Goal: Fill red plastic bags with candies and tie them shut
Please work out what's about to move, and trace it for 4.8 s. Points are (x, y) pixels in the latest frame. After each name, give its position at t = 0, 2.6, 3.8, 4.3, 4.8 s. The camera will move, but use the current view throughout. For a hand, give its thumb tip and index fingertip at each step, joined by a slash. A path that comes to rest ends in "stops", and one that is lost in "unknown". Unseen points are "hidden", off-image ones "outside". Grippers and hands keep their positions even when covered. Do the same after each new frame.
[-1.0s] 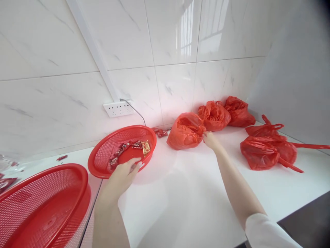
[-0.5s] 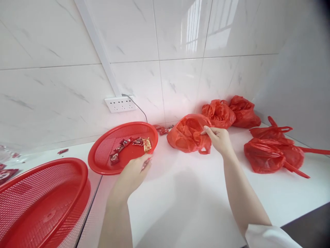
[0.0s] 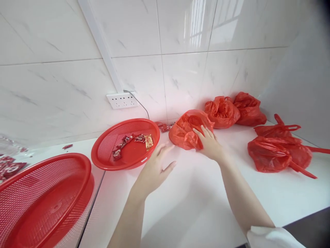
red plastic bag: (194, 137) (178, 171) hidden (173, 174) (173, 180)
left hand: (175, 162)/(176, 146) (174, 164)/(177, 167) unknown
right hand: (196, 146)/(194, 131) (196, 178)/(183, 174) unknown

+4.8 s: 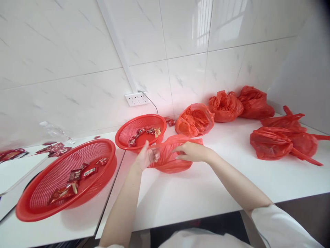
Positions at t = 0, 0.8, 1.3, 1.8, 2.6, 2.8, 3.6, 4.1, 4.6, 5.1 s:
red plastic colander basket: (141, 132) (140, 131) (140, 130) (136, 124) (133, 126) (127, 124) (148, 120) (143, 120) (147, 120) (141, 122)
red plastic bag: (173, 154) (158, 158) stops
gold-wrapped candy: (157, 132) (157, 131) (157, 130) (156, 134) (155, 145) (157, 153) stops
bunch of red-wrapped candies: (141, 134) (139, 130) (138, 128) (146, 140) (142, 143) (139, 142) (150, 141) stops
right hand: (178, 158)/(172, 154) (147, 169)/(141, 174) unknown

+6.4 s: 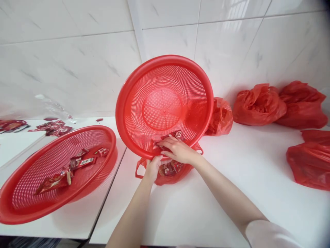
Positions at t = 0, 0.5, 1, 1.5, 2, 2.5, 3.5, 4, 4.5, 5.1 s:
red plastic colander basket: (164, 107) (137, 108) (151, 105) (158, 107) (144, 106) (136, 107) (212, 67) (172, 90) outside (41, 194)
red plastic colander basket: (58, 174) (58, 174) (58, 174) (58, 174) (58, 174) (58, 174) (66, 160) (124, 135) (139, 126) (138, 125)
bunch of red-wrapped candies: (169, 140) (173, 165) stops
bunch of red-wrapped candies: (73, 166) (73, 166) (73, 166) (73, 166) (73, 166) (73, 166) (79, 157) (115, 140) (146, 126) (146, 123)
left hand: (163, 155)/(160, 144) (150, 150)/(149, 143) (158, 152)/(155, 141) (160, 153)/(159, 142) (153, 150)/(150, 143) (147, 150)/(143, 140) (124, 153)/(108, 154) (144, 148)/(136, 144) (147, 148)/(138, 140) (145, 150)/(139, 142)
right hand: (162, 152)/(157, 145) (169, 145)/(163, 141) (168, 143)/(164, 138) (165, 147)/(161, 146) (170, 147)/(166, 148) (179, 138)/(168, 136) (229, 117)/(233, 109) (211, 127)/(211, 119) (121, 211)/(114, 203) (100, 182)/(96, 171)

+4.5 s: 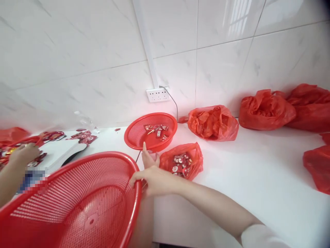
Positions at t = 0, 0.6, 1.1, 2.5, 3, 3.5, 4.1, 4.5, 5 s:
red plastic colander basket: (75, 210) (82, 183) (88, 175) stops
red plastic bag: (181, 163) (181, 163) (181, 163) (191, 165) (186, 162) (180, 155) (189, 157) (190, 151) (190, 154)
left hand: (158, 151)/(150, 144) (156, 153)/(151, 146) (154, 155)/(147, 143) (186, 147)/(179, 125) (188, 133)/(191, 143) (175, 128)/(183, 126) (183, 140)/(191, 141) (182, 134)/(187, 144) (178, 133)/(184, 138)
right hand: (138, 198)/(133, 191) (120, 179)/(117, 170) (153, 156)/(151, 147) (197, 129)/(194, 121) (192, 138)/(189, 130) (203, 141)/(201, 136) (191, 135)/(182, 133) (194, 131)/(192, 129) (212, 118)/(214, 136)

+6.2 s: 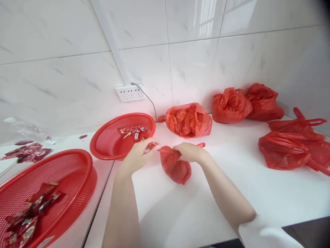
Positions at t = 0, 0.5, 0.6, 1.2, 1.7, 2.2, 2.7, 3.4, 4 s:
red plastic bag: (175, 165) (234, 141) (251, 131) stops
red plastic bag: hidden hidden hidden (196, 120) (174, 133) (170, 150) (178, 170) (184, 153) (174, 155)
left hand: (160, 146)/(160, 149) (160, 148)/(161, 146) (160, 148)/(162, 146) (162, 149)/(164, 149) (172, 138)/(170, 131) (158, 143)/(165, 141) (169, 173)/(161, 173) (167, 163)/(166, 151) (163, 162)/(159, 139)
right hand: (179, 160)/(177, 157) (236, 125)/(236, 123) (217, 121)/(214, 120) (202, 117)/(202, 110) (186, 125)/(182, 119) (206, 117)/(205, 109) (222, 109)/(211, 117) (204, 123)/(203, 131) (175, 160)/(170, 150)

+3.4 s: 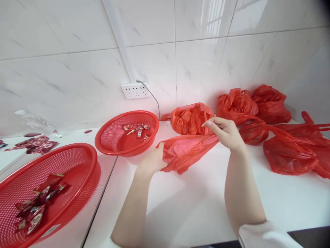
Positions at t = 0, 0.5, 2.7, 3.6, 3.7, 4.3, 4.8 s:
red plastic colander basket: (127, 133) (127, 133) (127, 133) (127, 133) (127, 133) (138, 128) (149, 122)
red plastic bag: (186, 152) (175, 153) (175, 170) (171, 167) (170, 166) stops
bunch of red-wrapped candies: (137, 130) (137, 130) (137, 130) (137, 130) (136, 131) (154, 138) (157, 139)
left hand: (169, 161)/(168, 149) (165, 160)/(161, 137) unknown
right hand: (208, 123)/(206, 130) (176, 158)/(172, 148) (191, 170)/(186, 170) (188, 156)/(185, 157) (189, 155)/(186, 156) (176, 170)/(170, 168) (165, 163)/(162, 148)

